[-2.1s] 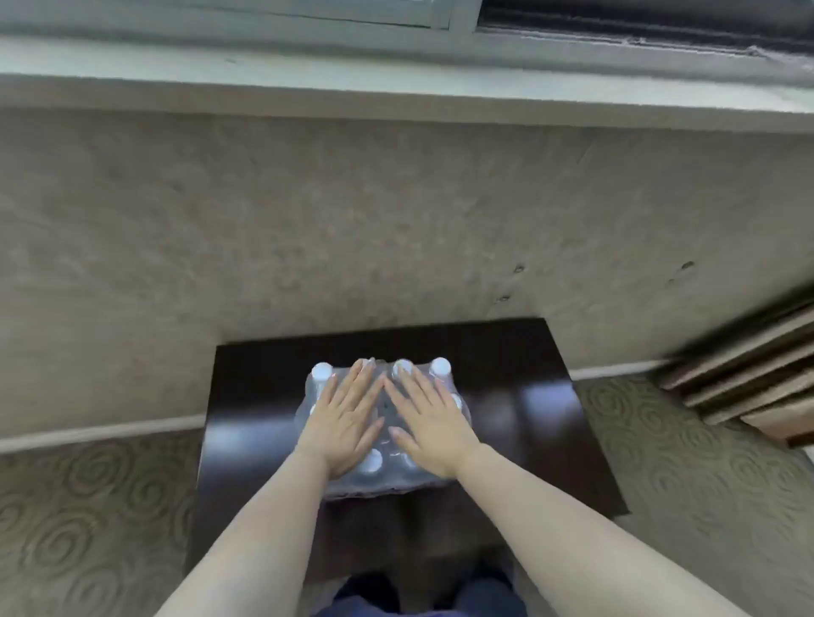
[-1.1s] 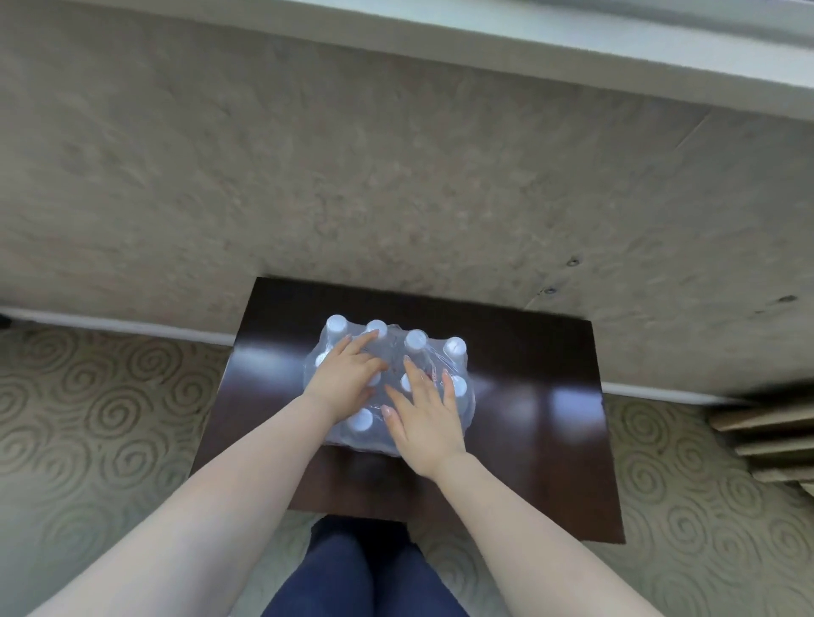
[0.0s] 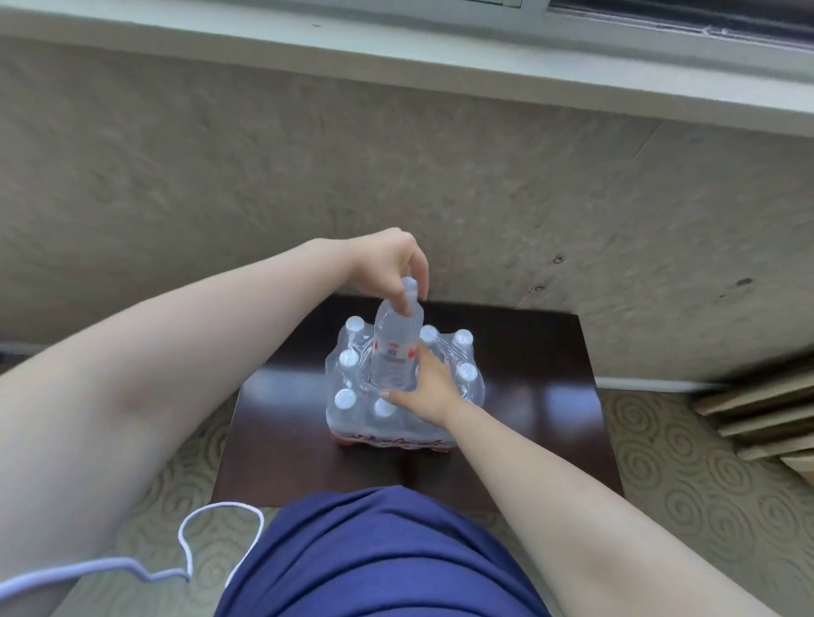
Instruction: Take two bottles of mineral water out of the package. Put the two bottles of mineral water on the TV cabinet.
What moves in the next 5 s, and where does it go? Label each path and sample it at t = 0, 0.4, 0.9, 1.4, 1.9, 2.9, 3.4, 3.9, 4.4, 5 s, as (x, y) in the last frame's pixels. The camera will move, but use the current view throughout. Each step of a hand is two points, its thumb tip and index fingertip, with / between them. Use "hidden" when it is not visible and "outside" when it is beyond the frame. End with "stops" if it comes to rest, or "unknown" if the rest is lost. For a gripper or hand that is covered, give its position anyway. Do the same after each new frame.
clear water bottle with white cap and red-white label: (396, 341) (402, 320) (404, 315) (401, 327) (381, 320) (394, 332) (391, 329) (394, 332) (392, 331) (377, 325)
clear water bottle with white cap and red-white label: (425, 379) (425, 379) (425, 379) (425, 379) (425, 379) (448, 316) (440, 304) (437, 305) (439, 302) (430, 326)
left hand: (409, 313)/(419, 302) (418, 277)/(421, 256) (411, 358)/(412, 320) (403, 365)/(406, 327) (393, 353)/(392, 321) (393, 371)/(416, 341) (391, 368)/(413, 341) (392, 369)/(416, 343) (393, 368)/(414, 339) (393, 358)/(397, 326)
right hand: (380, 391)/(401, 340) (379, 360)/(404, 324) (394, 354)/(399, 322) (441, 359)/(427, 331) (419, 380)/(429, 366) (463, 242)/(466, 267) (458, 242)/(452, 258) (425, 294)/(433, 274) (416, 315)/(445, 286) (426, 322)/(412, 303)

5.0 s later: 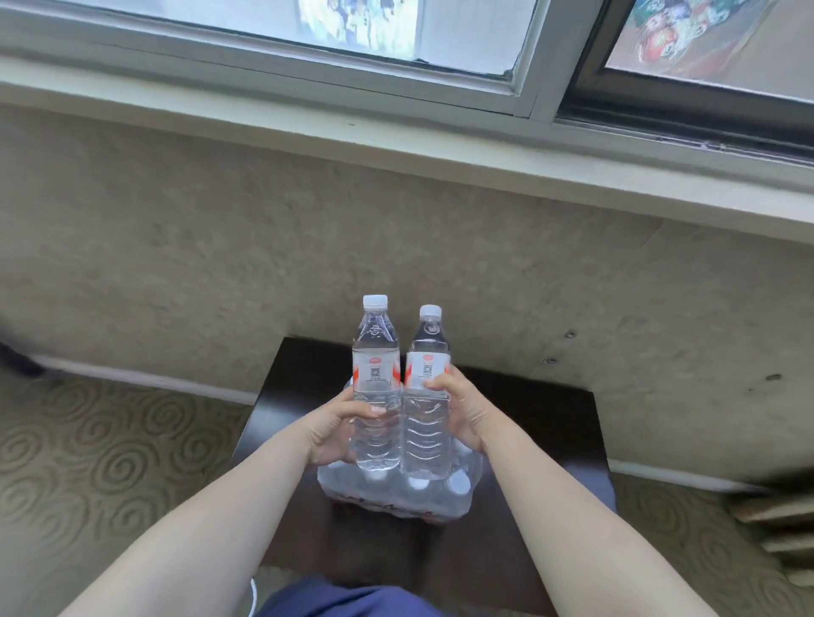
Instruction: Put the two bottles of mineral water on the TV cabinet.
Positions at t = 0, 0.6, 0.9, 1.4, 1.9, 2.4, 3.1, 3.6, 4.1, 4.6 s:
clear water bottle with white cap and red-white label: (375, 385) (264, 453) (146, 489) outside outside outside outside outside outside outside
clear water bottle with white cap and red-white label: (427, 392) (318, 440) (208, 457) outside outside outside outside outside outside outside
left hand: (386, 421)/(396, 388) (283, 483)/(284, 437) (162, 524)/(173, 469) outside outside outside outside outside outside outside
right hand: (423, 388)/(414, 367) (304, 436)/(296, 417) (184, 462)/(180, 436) outside outside outside outside outside outside outside

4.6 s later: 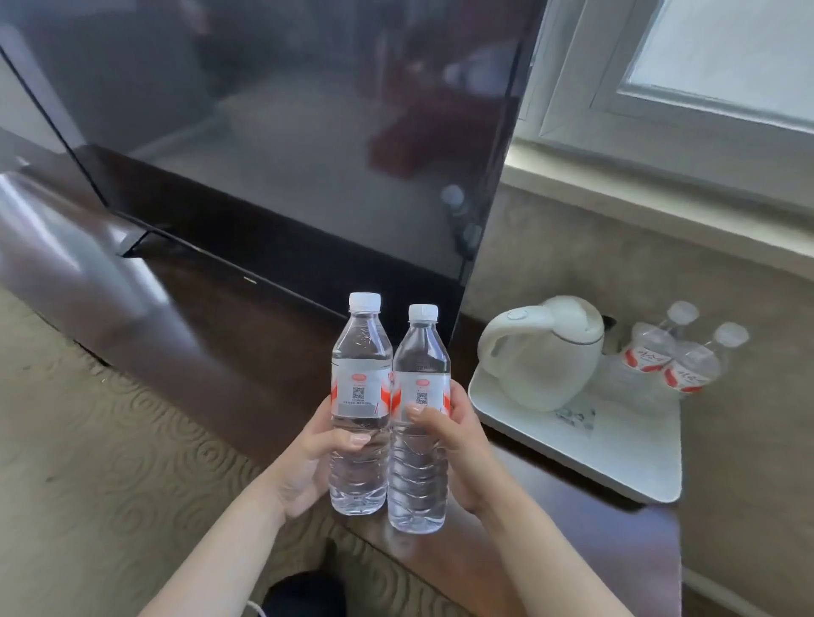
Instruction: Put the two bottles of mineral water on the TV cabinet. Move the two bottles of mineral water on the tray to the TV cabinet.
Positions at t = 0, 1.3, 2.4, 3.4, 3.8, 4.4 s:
clear water bottle with white cap and red-white label: (360, 403) (359, 359) stops
clear water bottle with white cap and red-white label: (420, 417) (379, 366) stops
clear water bottle with white cap and red-lettered label: (649, 350) (649, 350) (649, 350) (649, 350) (654, 349) (668, 371)
clear water bottle with white cap and red-lettered label: (688, 371) (688, 371) (688, 371) (688, 371) (693, 369) (717, 394)
left hand: (371, 445)/(382, 394) (350, 389)/(373, 345) (340, 437)/(340, 426) (652, 360)/(666, 343) (678, 345)/(673, 314) (707, 360)/(710, 334)
right hand: (404, 418)/(413, 386) (365, 398)/(402, 359) (395, 427)/(421, 383) (672, 409)/(705, 389) (693, 368)/(714, 339) (728, 370)/(734, 354)

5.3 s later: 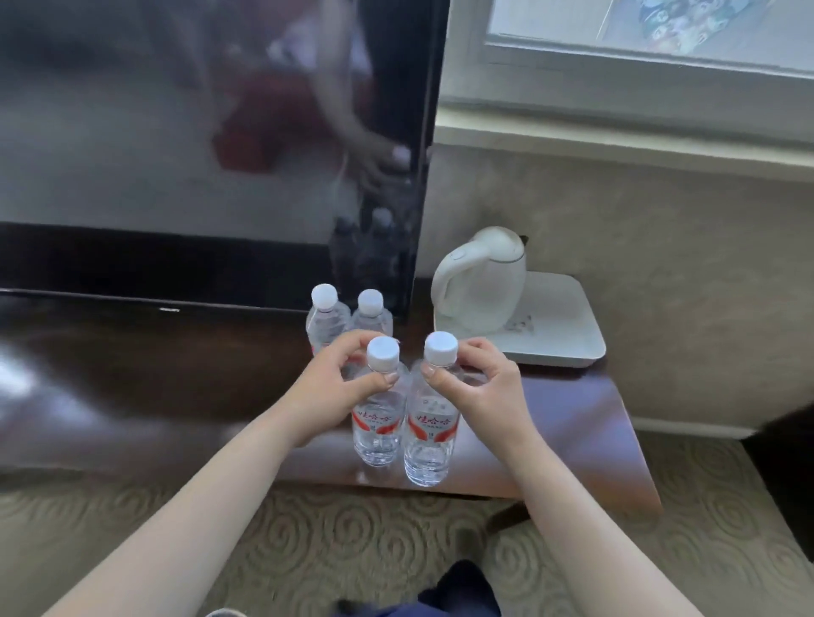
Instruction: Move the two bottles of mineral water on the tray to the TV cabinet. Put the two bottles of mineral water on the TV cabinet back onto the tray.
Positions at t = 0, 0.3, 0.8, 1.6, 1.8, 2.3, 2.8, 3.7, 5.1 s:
clear water bottle with white cap and red-white label: (328, 327) (328, 327) (328, 327) (328, 327) (328, 327) (328, 327) (336, 345) (409, 353) (543, 277)
clear water bottle with white cap and red-white label: (370, 321) (370, 321) (370, 321) (370, 321) (370, 321) (370, 321) (368, 344) (452, 354) (584, 275)
clear water bottle with white cap and red-lettered label: (379, 405) (259, 410) (224, 342) (227, 330) (226, 331) (222, 327) (222, 327) (222, 327) hidden
clear water bottle with white cap and red-lettered label: (432, 412) (304, 415) (258, 340) (260, 329) (261, 330) (266, 334) (266, 334) (266, 334) hidden
left hand: (395, 374)/(395, 344) (262, 381)/(265, 349) (221, 315)/(219, 289) (226, 297)/(222, 275) (228, 301)/(221, 270) (264, 291)/(272, 267) (335, 323)/(345, 280) (428, 357)/(428, 315) (577, 272)/(568, 244)
right hand: (422, 371)/(427, 352) (288, 378)/(293, 357) (232, 314)/(240, 296) (246, 298)/(260, 278) (247, 301)/(260, 279) (297, 306)/(279, 272) (371, 358)/(381, 307) (447, 370)/(457, 318) (582, 287)/(584, 256)

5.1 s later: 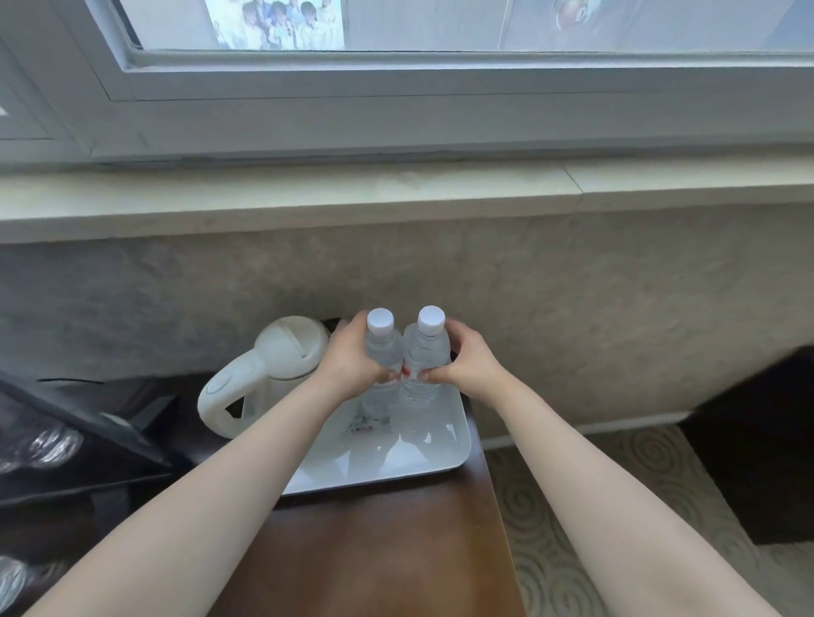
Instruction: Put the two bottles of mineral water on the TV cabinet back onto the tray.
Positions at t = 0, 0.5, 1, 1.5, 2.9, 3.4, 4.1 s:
clear water bottle with white cap and red-white label: (382, 360) (381, 338) (377, 346) (378, 349) (382, 333) stops
clear water bottle with white cap and red-white label: (425, 357) (421, 335) (420, 339) (420, 342) (419, 330) stops
left hand: (402, 371)/(389, 329) (396, 342)/(387, 333) (389, 318)/(370, 286) (391, 305)/(372, 287) (386, 295)/(381, 280) (386, 301)/(384, 274) (367, 333)/(373, 274)
right hand: (421, 379)/(427, 327) (416, 355)/(418, 307) (407, 318)/(424, 280) (410, 297)/(417, 280) (427, 303)/(415, 276) (423, 299)/(414, 272) (441, 323)/(424, 273)

